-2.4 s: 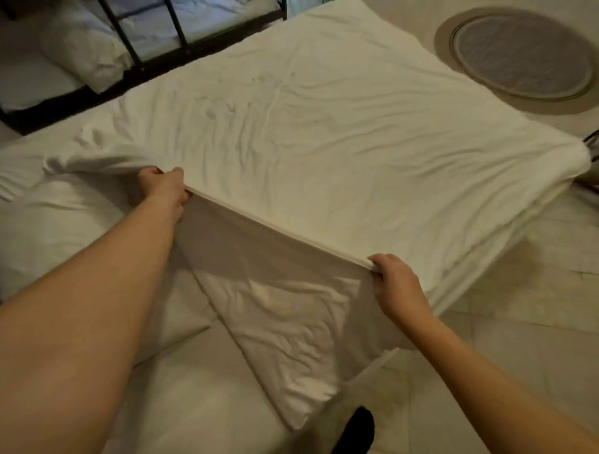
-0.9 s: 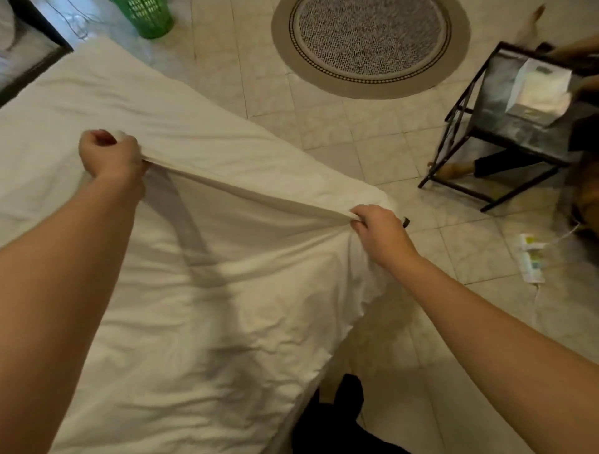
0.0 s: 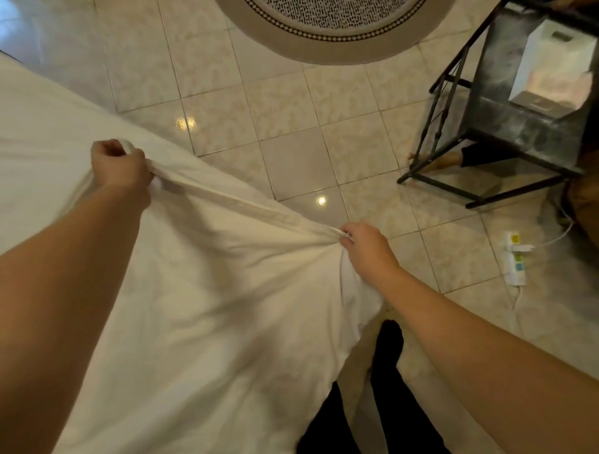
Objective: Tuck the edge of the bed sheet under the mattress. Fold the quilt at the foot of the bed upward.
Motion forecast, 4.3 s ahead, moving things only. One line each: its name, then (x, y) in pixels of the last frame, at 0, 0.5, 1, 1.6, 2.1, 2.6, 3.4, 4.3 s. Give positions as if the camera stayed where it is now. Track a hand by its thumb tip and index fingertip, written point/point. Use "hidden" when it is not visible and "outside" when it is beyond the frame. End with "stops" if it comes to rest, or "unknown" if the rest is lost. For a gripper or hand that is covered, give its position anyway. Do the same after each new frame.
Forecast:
white quilt: (197, 290) (36, 299) stops
left hand: (137, 152)/(124, 142) (254, 230)/(237, 211) (242, 232)/(228, 215) (259, 157)/(228, 143) (256, 15)/(214, 11) outside outside outside
right hand: (347, 238)/(340, 237) (333, 277)/(335, 245) (345, 274)/(343, 241) (413, 183)/(396, 139) (438, 4)/outside outside outside outside

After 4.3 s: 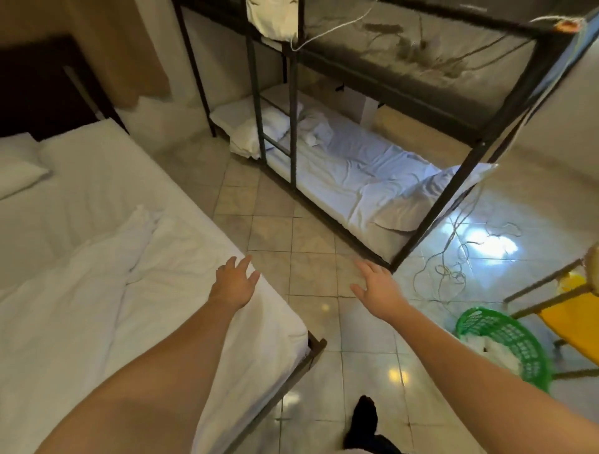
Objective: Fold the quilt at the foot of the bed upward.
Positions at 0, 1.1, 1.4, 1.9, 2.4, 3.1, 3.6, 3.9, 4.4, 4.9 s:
white quilt: (122, 328) (122, 328) (122, 328) (122, 328) (122, 328) (122, 328) (53, 406) (44, 397) (79, 360) (79, 329)
left hand: (257, 270)/(248, 255) (217, 191)/(200, 194) (184, 192)/(167, 200) (140, 207)/(124, 222) (78, 240)/(64, 258) (15, 268)/outside (44, 283)/(36, 296) (17, 299)/(18, 303) (26, 316)/(24, 320) (67, 331)/(55, 349)
right hand: (353, 284)/(357, 258) (283, 150)/(275, 143) (240, 139)/(228, 132) (168, 146)/(152, 143) (103, 172)/(86, 173) (116, 223)/(99, 230) (128, 227)/(112, 230) (129, 227)/(116, 229) (142, 229)/(140, 228) (141, 212)/(139, 217)

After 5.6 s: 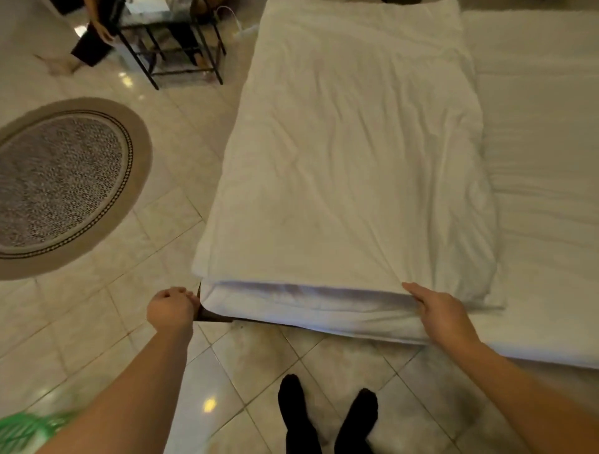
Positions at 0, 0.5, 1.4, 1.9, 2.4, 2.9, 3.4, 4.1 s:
white quilt: (351, 159) (345, 169) (331, 168) (335, 169) (335, 168) (341, 169) (352, 169) (344, 179)
left hand: (177, 294)/(188, 293) (218, 261)/(203, 260) (183, 267)/(174, 262) (215, 271)/(210, 263) (238, 259)/(232, 246) (243, 260)/(235, 248) (249, 273)/(237, 254) (210, 271)/(198, 276)
right hand: (423, 300)/(407, 283) (408, 303)/(390, 288) (357, 312)/(356, 301) (362, 302)/(370, 286) (446, 284)/(461, 278) (474, 306)/(478, 311) (506, 348)/(507, 357) (480, 328)/(496, 339)

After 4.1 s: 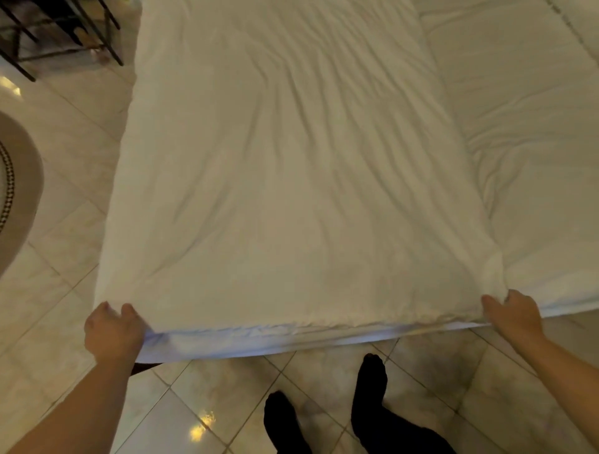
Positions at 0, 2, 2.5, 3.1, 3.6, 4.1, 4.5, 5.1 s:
left hand: (126, 310)/(111, 319) (177, 279)/(178, 263) unknown
right hand: (483, 299)/(501, 306) (383, 299)/(390, 258) (476, 295)/(489, 281) (494, 307)/(499, 311) (494, 320)/(503, 314) (376, 337)/(369, 283) (354, 323)/(353, 277) (327, 317)/(346, 269)

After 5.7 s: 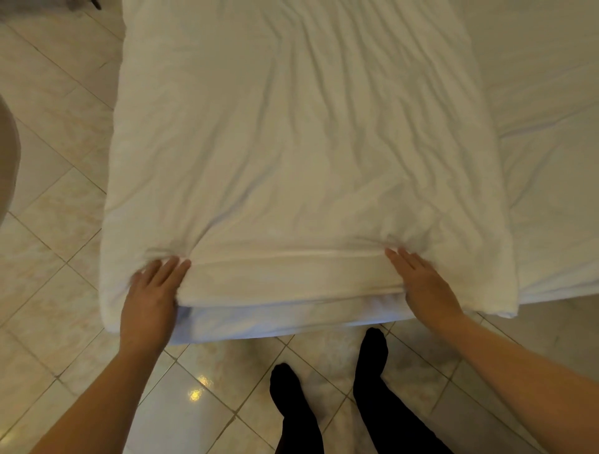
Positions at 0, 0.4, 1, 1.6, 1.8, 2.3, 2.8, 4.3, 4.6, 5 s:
white quilt: (304, 122) (310, 85) (341, 148) (390, 165) (407, 133) (379, 46) (332, 13) outside (310, 13) (310, 13)
left hand: (167, 296)/(182, 266) (125, 354)/(173, 288) outside outside outside (47, 160)/(114, 141) (140, 23)/(163, 32) (238, 57)/(222, 50) (240, 57)/(221, 51) (258, 120)/(249, 98)
right hand: (422, 292)/(390, 252) (487, 310)/(438, 270) outside/(594, 450) outside outside outside (567, 14)/(535, 31) outside (436, 3)/outside (396, 109)/(394, 87)

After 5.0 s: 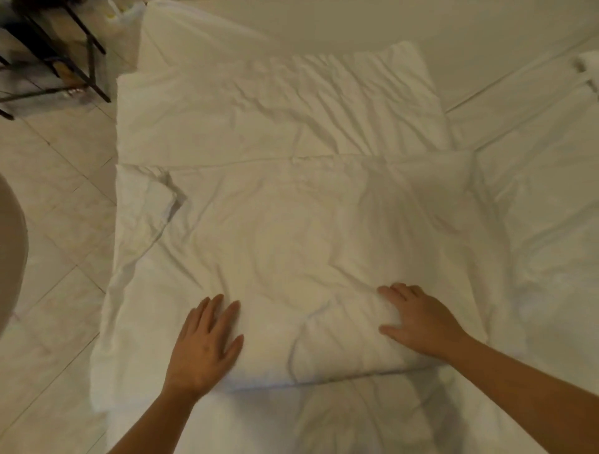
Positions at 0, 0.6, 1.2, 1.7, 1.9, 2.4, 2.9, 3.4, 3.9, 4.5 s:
white quilt: (295, 220) (296, 228) (304, 273) (331, 387) (330, 377) (321, 357) (321, 357) (321, 357) (313, 342) (316, 353)
left hand: (239, 338)/(232, 304) (230, 388)/(234, 335) outside/(222, 414) outside outside outside outside (169, 381)/(160, 347) (182, 370)/(178, 340) (174, 375)/(172, 386)
right hand: (381, 328)/(380, 288) (416, 359)/(396, 317) (456, 449)/(416, 403) outside outside outside outside (447, 368)/(437, 322) (434, 344)/(426, 311) (470, 346)/(466, 349)

